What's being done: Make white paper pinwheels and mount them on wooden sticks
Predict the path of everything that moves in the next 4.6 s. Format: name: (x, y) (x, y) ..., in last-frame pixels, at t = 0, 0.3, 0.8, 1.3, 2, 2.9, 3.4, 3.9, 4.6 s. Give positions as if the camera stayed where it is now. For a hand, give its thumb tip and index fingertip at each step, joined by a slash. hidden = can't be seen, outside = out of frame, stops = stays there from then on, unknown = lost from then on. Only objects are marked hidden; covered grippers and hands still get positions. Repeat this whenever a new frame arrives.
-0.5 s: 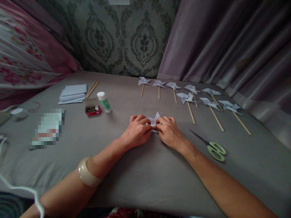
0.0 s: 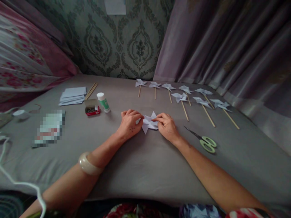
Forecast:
white paper pinwheel: (149, 123) (149, 123) (148, 122) (150, 122) (148, 122) (149, 120) (147, 119) stops
left hand: (142, 119)/(145, 120) (141, 120)/(144, 120) (144, 121)/(143, 123) (145, 125)/(141, 125) (139, 117)/(141, 116) (147, 126)/(147, 129) (144, 131)/(145, 133) (144, 132)/(145, 135) (146, 131)/(147, 131)
right hand: (160, 122)/(150, 122) (157, 123)/(149, 124) (153, 125)/(148, 127) (159, 118)/(157, 117) (159, 125)/(153, 122) (150, 131)/(150, 131) (152, 123)/(151, 126) (150, 122)/(151, 124) (149, 122)/(150, 124)

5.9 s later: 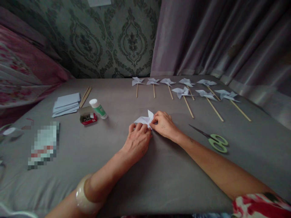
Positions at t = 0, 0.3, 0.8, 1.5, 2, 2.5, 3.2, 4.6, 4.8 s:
white paper pinwheel: (147, 121) (148, 121) (147, 120) (145, 125) (146, 124) (144, 125) (150, 120) (151, 126) (151, 126)
left hand: (149, 135)/(149, 135) (151, 135)/(149, 135) (150, 135)/(149, 135) (136, 119)/(138, 122) (132, 117)/(134, 119) (132, 118)/(135, 121) (134, 118)/(135, 118) (116, 126)/(118, 126) (81, 118)/(82, 115)
right hand: (151, 124)/(151, 126) (156, 122)/(152, 122) (154, 126)/(149, 128) (151, 127)/(148, 129) (154, 126)/(148, 124) (150, 128)/(147, 128) (156, 123)/(150, 123) (167, 126)/(163, 120) (167, 125)/(164, 120)

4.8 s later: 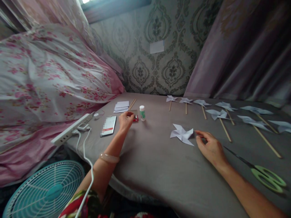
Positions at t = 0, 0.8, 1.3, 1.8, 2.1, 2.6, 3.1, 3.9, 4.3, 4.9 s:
white paper pinwheel: (182, 134) (182, 134) (182, 134) (182, 134) (182, 134) (182, 134) (182, 134) (182, 134) (185, 134) (187, 125)
small metal thumbtack: hidden hidden hidden hidden (135, 106) (165, 117) (185, 122) (189, 125) (191, 125) (196, 122)
right hand: (198, 137)/(195, 133) (197, 137)/(194, 134) (197, 137)/(193, 134) (197, 137)/(193, 133) (195, 134)/(193, 134) (183, 122)/(180, 120) (187, 124)/(185, 124) (190, 125)/(189, 127) (191, 125)/(190, 124) (197, 121)/(197, 122)

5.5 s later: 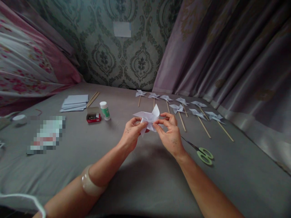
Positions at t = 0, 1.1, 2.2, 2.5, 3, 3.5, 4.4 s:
white paper pinwheel: (150, 119) (150, 118) (153, 119) (153, 119) (153, 120) (153, 123) (152, 125)
left hand: (150, 122)/(145, 121) (152, 123)/(153, 122) (154, 126)/(154, 125) (154, 126)/(154, 125) (154, 126)/(154, 123) (153, 127)/(153, 125) (153, 129)/(151, 127)
right hand: (155, 123)/(154, 124) (154, 123)/(153, 124) (153, 124)/(153, 125) (153, 124)/(154, 124) (152, 124)/(157, 118) (152, 126)/(151, 125) (150, 127)/(150, 127)

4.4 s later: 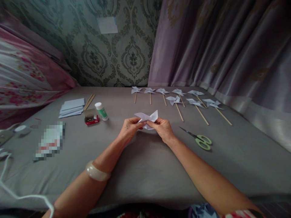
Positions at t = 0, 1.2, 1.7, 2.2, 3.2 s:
white paper pinwheel: (147, 120) (147, 121) (147, 121) (148, 117) (153, 117)
left hand: (149, 123)/(148, 122) (149, 123)/(147, 124) (150, 124)/(147, 124) (147, 120)/(147, 119) (141, 125)/(141, 119)
right hand: (147, 122)/(147, 122) (147, 122)/(146, 122) (147, 122)/(146, 123) (149, 117)/(147, 118) (151, 118)/(152, 116)

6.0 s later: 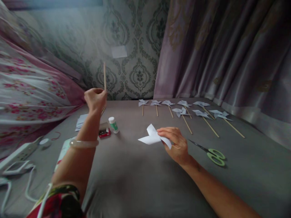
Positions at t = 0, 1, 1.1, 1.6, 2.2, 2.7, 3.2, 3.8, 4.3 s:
white paper pinwheel: (155, 137) (188, 105) (185, 106) (179, 112) (177, 113) (177, 114) (176, 114) (176, 113) (172, 109)
wooden stick: (100, 87) (156, 123) (156, 123) (161, 130) (162, 131) (162, 131) (162, 132) (163, 132) (161, 130)
right hand: (162, 137)/(158, 136) (184, 108)/(182, 108) (183, 110)/(179, 109) (175, 110)/(173, 114) (170, 111)/(169, 111) (169, 110)/(170, 114) (171, 112)/(171, 114) (172, 114)/(172, 115) (169, 113)/(167, 111)

